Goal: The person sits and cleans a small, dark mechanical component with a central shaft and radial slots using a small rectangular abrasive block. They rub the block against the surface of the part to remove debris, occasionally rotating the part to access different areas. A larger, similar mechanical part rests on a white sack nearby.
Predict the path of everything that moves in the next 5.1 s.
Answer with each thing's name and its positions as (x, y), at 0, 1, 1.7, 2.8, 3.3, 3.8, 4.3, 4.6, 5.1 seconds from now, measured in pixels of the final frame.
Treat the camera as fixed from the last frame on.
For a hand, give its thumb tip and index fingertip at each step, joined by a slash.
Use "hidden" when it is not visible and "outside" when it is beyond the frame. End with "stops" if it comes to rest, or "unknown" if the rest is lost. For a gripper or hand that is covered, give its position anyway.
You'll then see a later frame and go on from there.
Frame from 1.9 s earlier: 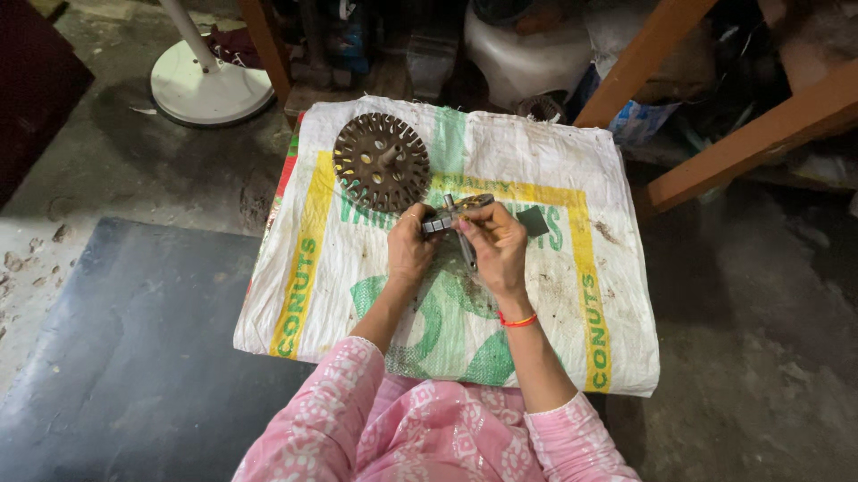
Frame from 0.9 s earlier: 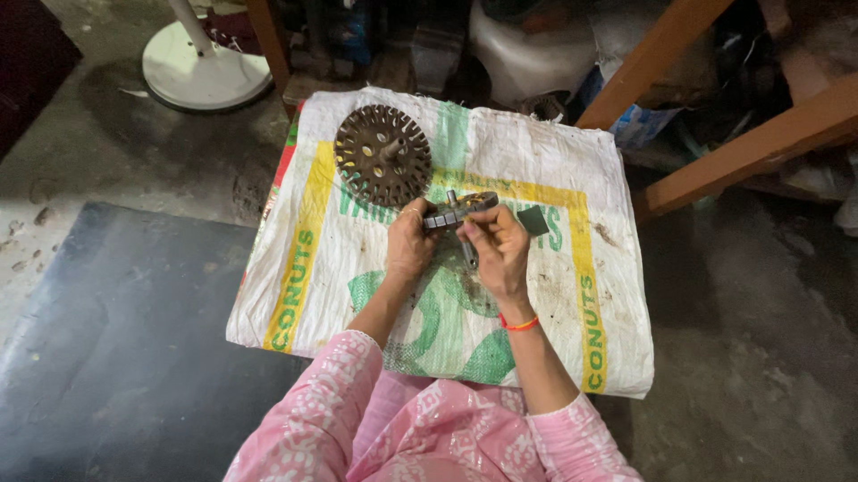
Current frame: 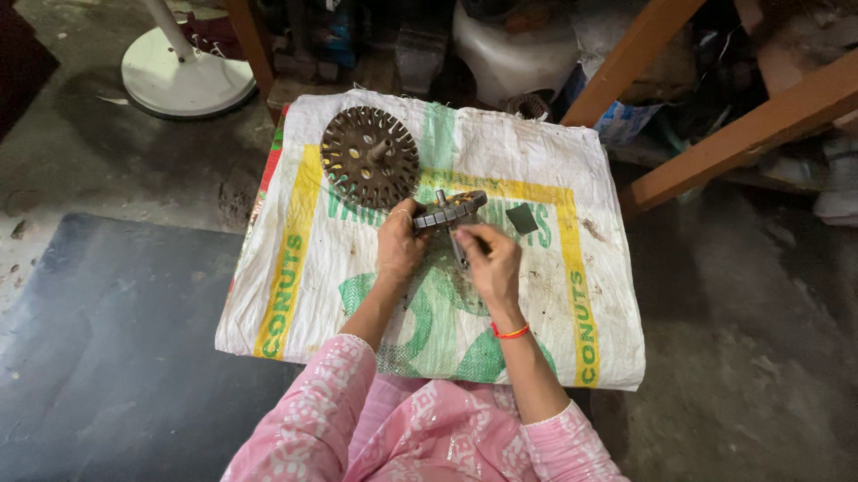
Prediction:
right hand: (460, 233)/(460, 231) (474, 225)/(467, 221) (465, 176)/(461, 173) (498, 216)/(494, 215) (497, 226)/(492, 225) (476, 252)/(476, 248) (490, 214)/(492, 207) (489, 201)/(491, 198) (481, 221)/(484, 219)

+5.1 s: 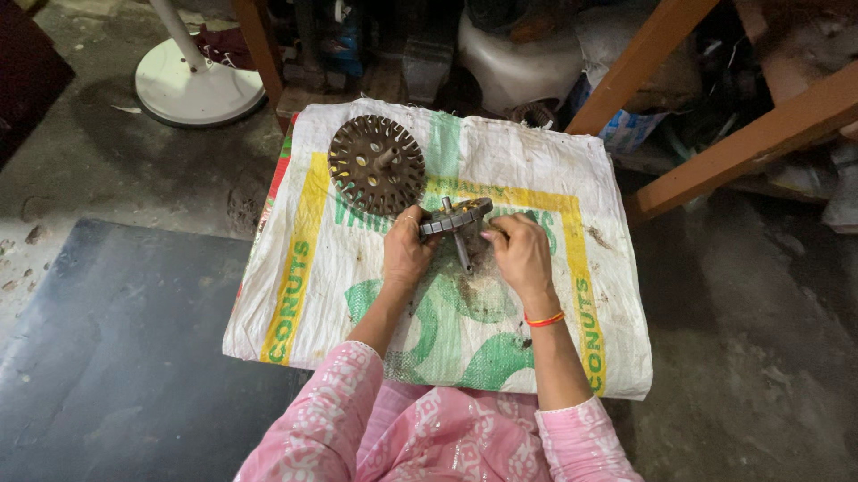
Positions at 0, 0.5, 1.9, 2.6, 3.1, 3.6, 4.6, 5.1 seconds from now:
left hand: (435, 236)/(425, 218) (433, 235)/(425, 218) (433, 241)/(425, 223) (441, 263)/(430, 221) (443, 263)/(430, 221) (443, 266)/(430, 230) (444, 264)/(432, 228) (459, 261)/(430, 224)
right hand: (488, 228)/(491, 226) (484, 218)/(486, 224) (482, 193)/(491, 196) (477, 210)/(484, 207) (483, 230)/(487, 222) (482, 220)/(485, 216) (489, 206)/(494, 208) (476, 213)/(476, 210)

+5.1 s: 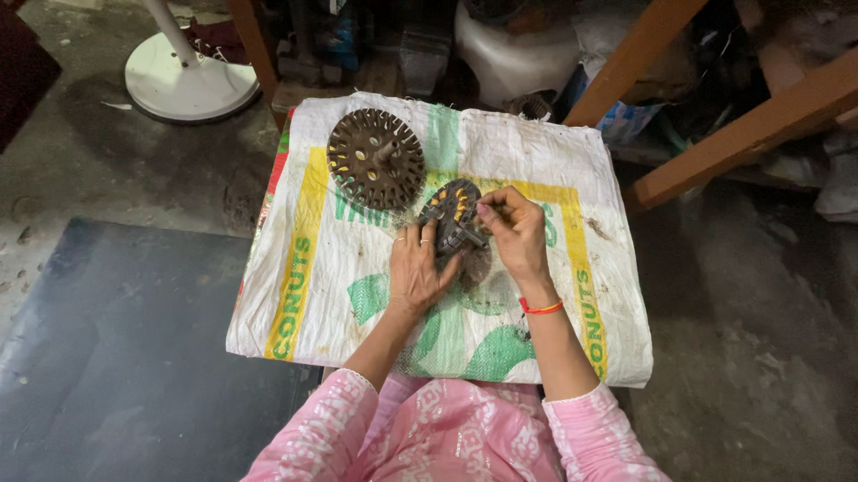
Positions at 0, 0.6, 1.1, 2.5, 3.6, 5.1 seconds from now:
small dark slotted metal stator with shaft: (450, 216) (449, 215) (450, 217) (454, 215) (488, 218) (488, 218)
left hand: (459, 255)/(430, 219) (449, 258)/(431, 217) (445, 259)/(431, 218) (442, 259)/(430, 217) (467, 187)/(465, 180) (469, 197)/(471, 194)
right hand: (476, 207)/(476, 204) (488, 228)/(486, 215) (468, 234)/(467, 228) (504, 198)/(504, 190) (476, 201)/(480, 172) (470, 208)/(469, 193)

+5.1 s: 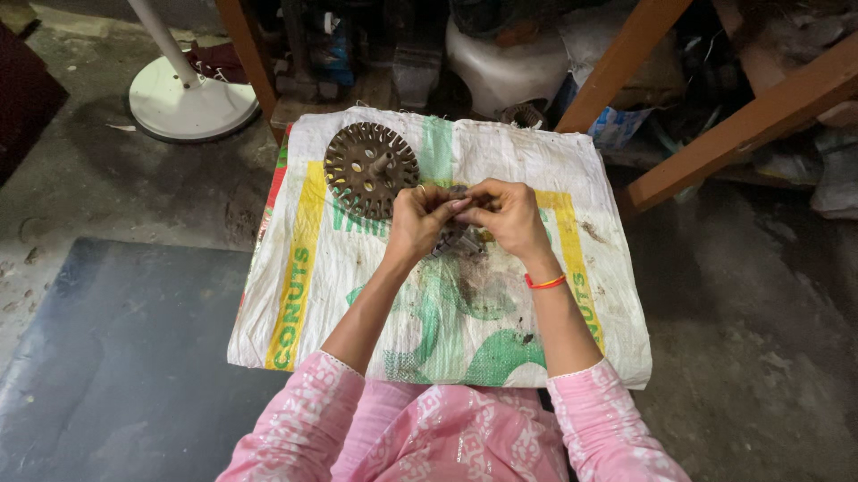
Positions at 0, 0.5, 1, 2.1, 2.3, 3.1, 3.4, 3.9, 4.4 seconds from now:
small dark slotted metal stator with shaft: (448, 232) (448, 232) (448, 232) (448, 232) (448, 232) (448, 232) (448, 232) (448, 232) (460, 203)
left hand: (461, 203)/(462, 201) (431, 193)/(437, 197) (451, 196)/(455, 203) (469, 199)/(470, 202) (468, 181)/(469, 185) (484, 187)/(481, 192) (468, 153)/(469, 159) (407, 133)/(413, 137) (397, 143)/(404, 142)
right hand: (461, 213)/(460, 199) (466, 223)/(464, 211) (463, 236)/(453, 220) (487, 225)/(491, 221) (477, 222)/(476, 213) (488, 203)/(494, 199) (489, 183)/(495, 182) (471, 178)/(478, 176) (449, 204)/(478, 204)

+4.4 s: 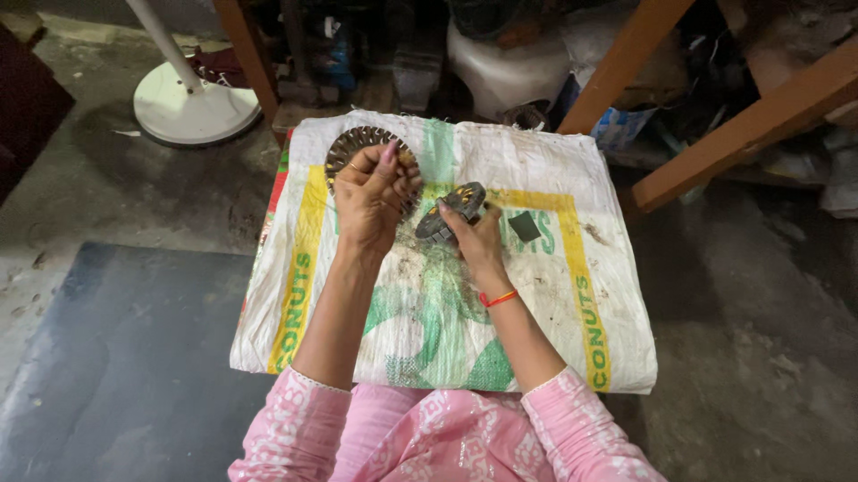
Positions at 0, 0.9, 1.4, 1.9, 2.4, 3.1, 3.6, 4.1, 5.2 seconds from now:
small dark slotted metal stator with shaft: (450, 213) (436, 236) (441, 236) (441, 236) (441, 236) (441, 236) (441, 236) (441, 236) (445, 224)
left hand: (388, 152)/(395, 151) (403, 161)/(413, 157) (429, 177)/(436, 172) (435, 200)/(435, 193) (443, 193)/(443, 182) (451, 189)/(450, 184) (457, 189)/(457, 188) (467, 192)/(465, 195) (473, 242)/(431, 191)
right hand: (444, 211)/(474, 210) (424, 254)/(438, 233) (448, 216)/(451, 185) (455, 205)/(456, 201) (458, 203)/(453, 196) (461, 204)/(456, 195) (471, 194)/(465, 191) (469, 201)/(468, 192) (493, 188)/(492, 192)

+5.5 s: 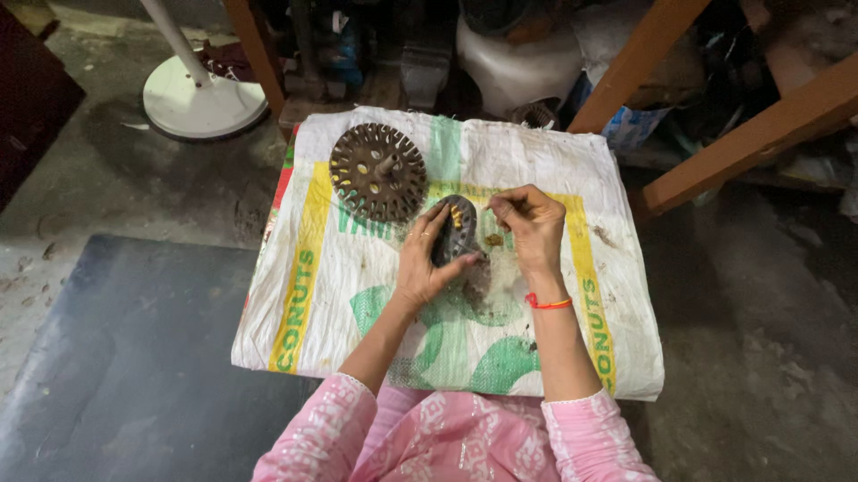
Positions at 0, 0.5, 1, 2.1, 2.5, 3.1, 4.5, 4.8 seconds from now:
right hand: (494, 202)/(496, 201) (501, 239)/(502, 236) (511, 224)/(503, 218) (497, 203)/(491, 203) (457, 210)/(456, 201) (485, 241)/(486, 232) (482, 192)/(479, 195) (488, 183)/(482, 192)

